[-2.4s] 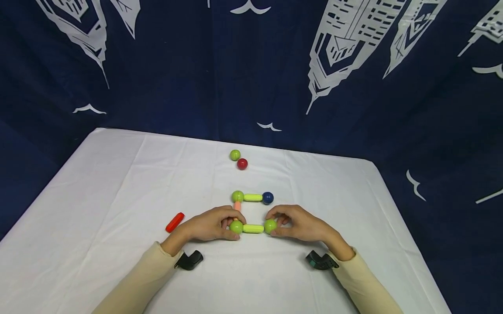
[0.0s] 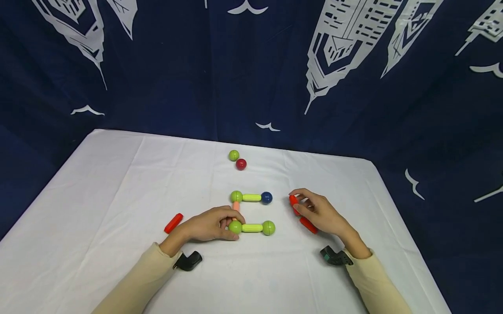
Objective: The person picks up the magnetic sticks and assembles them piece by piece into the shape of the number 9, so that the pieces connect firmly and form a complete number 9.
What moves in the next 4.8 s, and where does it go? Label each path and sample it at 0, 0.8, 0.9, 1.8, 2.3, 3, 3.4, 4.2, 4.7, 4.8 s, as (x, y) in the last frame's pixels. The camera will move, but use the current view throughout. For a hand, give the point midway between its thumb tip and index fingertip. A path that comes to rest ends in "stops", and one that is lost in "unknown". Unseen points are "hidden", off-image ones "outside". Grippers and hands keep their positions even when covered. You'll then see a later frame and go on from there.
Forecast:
red magnetic stick: (295, 205) (274, 207) (271, 209) (268, 211) (267, 208) stops
red magnetic stick: (309, 226) hidden hidden hidden hidden hidden hidden (307, 225) (287, 231) (284, 231)
left hand: (247, 233) (246, 232) (246, 232) (248, 231) (247, 225) (247, 224) (248, 223) (247, 218) stops
right hand: (298, 202) (279, 204) (276, 205) (275, 202) (272, 205) (271, 206) (283, 205) (305, 222) (288, 226) (287, 227)

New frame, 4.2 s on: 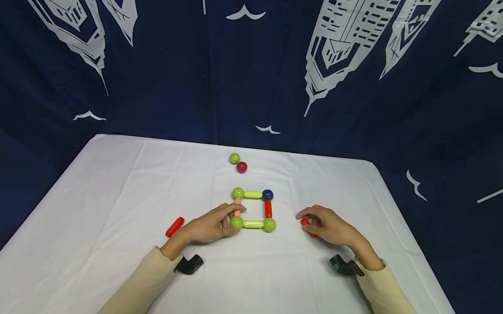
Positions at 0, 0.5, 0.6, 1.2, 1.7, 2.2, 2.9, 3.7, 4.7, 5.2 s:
red magnetic stick: (308, 227) (288, 233) (285, 233) (274, 242) stops
left hand: (248, 221) (248, 221) (248, 221) (248, 221) (248, 221) (248, 221) (248, 221) (245, 213) (249, 168) (248, 174)
right hand: (306, 224) (289, 229) (288, 229) (279, 236) (278, 235) (278, 234) (273, 228) stops

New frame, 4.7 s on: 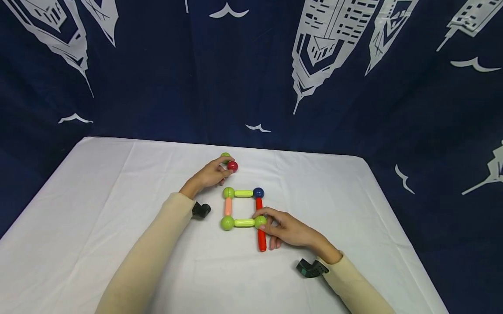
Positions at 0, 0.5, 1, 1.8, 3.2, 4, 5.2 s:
magnetic stick and ball assembly: (244, 223) (245, 222) (245, 220) (245, 205) stops
green magnetic ball: (260, 222) (261, 221) (261, 220) (260, 205) stops
red magnetic stick: (259, 205) (259, 205) (260, 203) (259, 189) stops
red magnetic stick: (262, 241) (262, 241) (262, 238) (260, 222) stops
red magnetic ball: (233, 166) (231, 173) (229, 174) (243, 235) (258, 237) stops
left hand: (239, 167) (238, 174) (235, 174) (252, 237) (271, 234) (272, 233) (238, 229)

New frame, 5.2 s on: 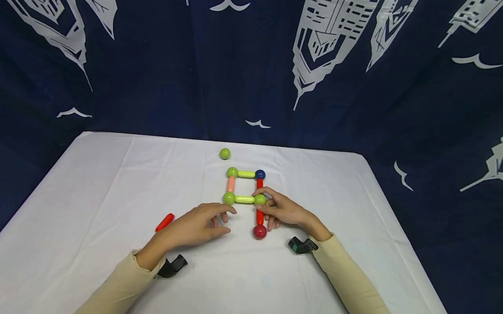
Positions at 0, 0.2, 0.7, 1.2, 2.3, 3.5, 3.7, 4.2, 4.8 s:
red magnetic stick: (165, 222) (165, 222) (165, 222) (167, 223) (180, 225) (240, 231) (243, 231) stops
left hand: (237, 224) (223, 226) (184, 228) (173, 228) (185, 226) (244, 230) stops
right hand: (260, 202) (260, 202) (260, 202) (260, 202) (261, 203) (261, 203) (261, 202) (260, 205) (263, 232)

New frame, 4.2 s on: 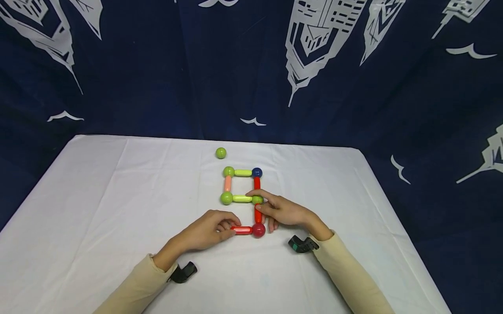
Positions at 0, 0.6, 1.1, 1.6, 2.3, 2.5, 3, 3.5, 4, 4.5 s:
magnetic stick and ball assembly: (242, 199) (243, 199) (243, 199) (243, 199) (243, 199) (244, 200) (244, 200) (243, 199) (243, 199) (237, 189)
green magnetic ball: (258, 200) (258, 200) (258, 200) (258, 200) (258, 200) (258, 200) (258, 200) (258, 200) (258, 200) (252, 188)
red magnetic stick: (258, 215) (258, 215) (258, 215) (258, 215) (258, 215) (258, 215) (258, 215) (258, 215) (258, 215) (252, 200)
red magnetic ball: (259, 230) (260, 231) (260, 231) (260, 232) (260, 231) (260, 232) (260, 232) (260, 231) (260, 230) (253, 217)
red magnetic stick: (241, 230) (243, 231) (243, 230) (243, 230) (243, 230) (243, 230) (243, 230) (243, 230) (243, 230) (238, 218)
green magnetic ball: (221, 153) (221, 153) (221, 153) (221, 153) (221, 153) (221, 153) (220, 155) (214, 165) (217, 211) (219, 215)
left hand: (243, 231) (244, 232) (234, 214) (216, 155) (225, 151) (226, 151) (227, 154) (223, 163) (227, 212) (228, 217)
right hand: (257, 204) (260, 231) (261, 232) (262, 232) (262, 232) (262, 232) (262, 232) (261, 231) (260, 231) (253, 218)

